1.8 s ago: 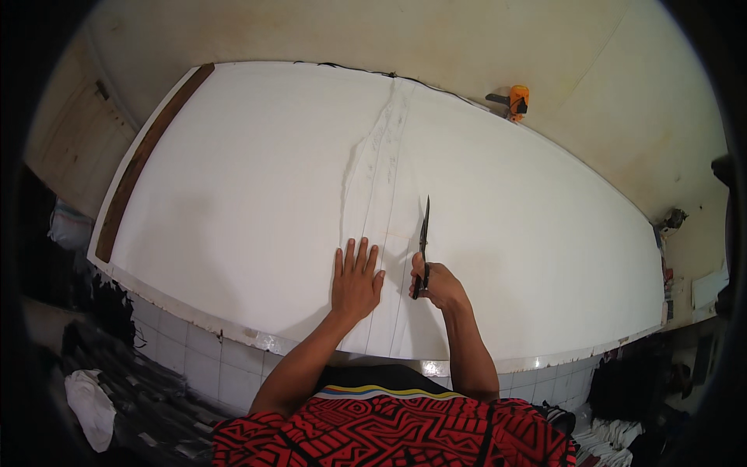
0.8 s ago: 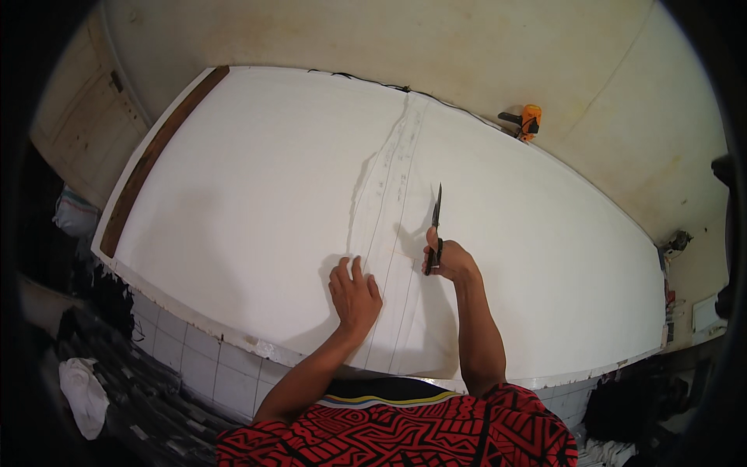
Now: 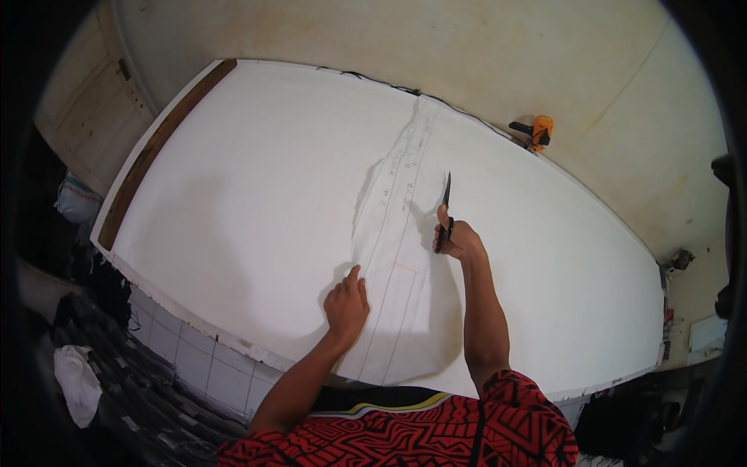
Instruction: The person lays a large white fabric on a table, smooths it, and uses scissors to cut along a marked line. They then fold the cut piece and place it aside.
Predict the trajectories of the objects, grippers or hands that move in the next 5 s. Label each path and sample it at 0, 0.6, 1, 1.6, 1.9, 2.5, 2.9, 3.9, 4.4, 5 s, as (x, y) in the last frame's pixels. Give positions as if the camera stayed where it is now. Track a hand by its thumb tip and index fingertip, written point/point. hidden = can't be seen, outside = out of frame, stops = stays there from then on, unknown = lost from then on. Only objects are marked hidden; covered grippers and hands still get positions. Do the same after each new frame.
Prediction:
black scissors: (445, 215) (449, 195) (452, 178) (453, 164) (455, 158) (457, 142) (458, 135) (465, 122) (465, 199) (431, 338)
marked white fabric strip: (394, 241) (398, 237) (399, 235) (398, 229) (398, 228) (397, 226) (395, 225) (392, 230) (380, 242) (397, 258)
left hand: (362, 281)/(357, 269) (361, 282)/(357, 271) (360, 281)/(357, 270) (361, 281)/(358, 270) (361, 282)/(358, 271) (361, 283)/(358, 270) (360, 284)/(357, 270) (359, 283)/(353, 269) (363, 279)/(350, 271) (415, 291)/(403, 271)
right hand: (441, 205)/(439, 231) (443, 185)/(444, 210) (445, 169)/(447, 191) (448, 152)/(451, 174) (450, 144)/(452, 165) (450, 129)/(451, 148) (450, 122)/(451, 141) (450, 118)/(455, 134) (456, 219)/(452, 224) (421, 347)/(466, 326)

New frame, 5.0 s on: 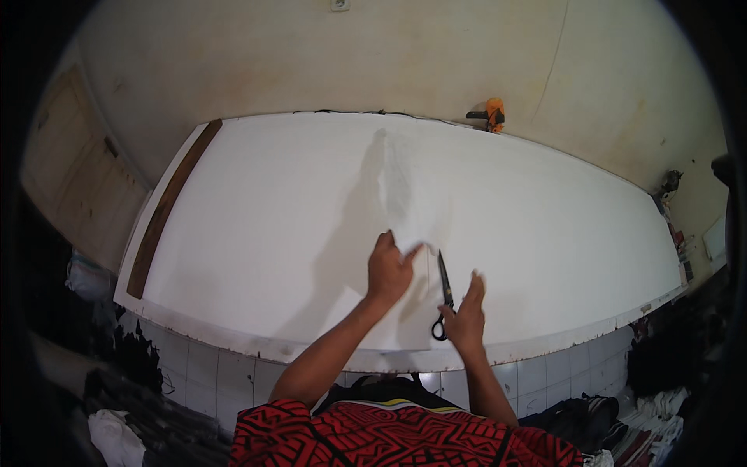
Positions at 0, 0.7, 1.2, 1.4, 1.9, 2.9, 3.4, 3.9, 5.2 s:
black scissors: (446, 297) (426, 321) stops
marked white fabric strip: (399, 239) (338, 360) outside outside outside hidden hidden hidden hidden
large white cloth: (116, 439) (116, 439) (116, 439) (116, 439) (120, 455) (114, 423) (106, 323) (151, 276) (133, 302)
left hand: (418, 251)/(405, 240) (293, 401)/(277, 377) outside outside (147, 462)/outside (107, 427)/(106, 426) unknown
right hand: (441, 308)/(472, 277) (285, 373)/(279, 356) (295, 428)/(275, 414) (275, 426)/(258, 413) (198, 411)/(194, 399) (116, 403)/(114, 399) (110, 290)/(104, 276) (114, 199)/(153, 170) (381, 167)/(400, 145)

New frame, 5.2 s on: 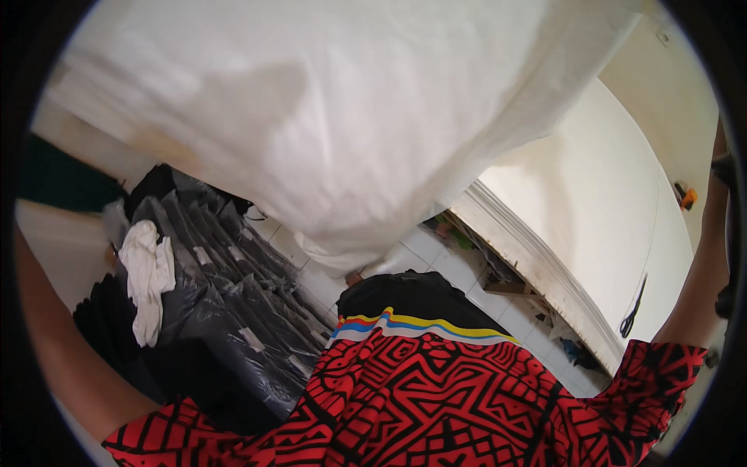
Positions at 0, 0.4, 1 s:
large white cloth: (344, 105) (310, 100) (288, 40)
right hand: (699, 215)/(704, 210) (687, 152)/(692, 143) (241, 72)/(231, 39)

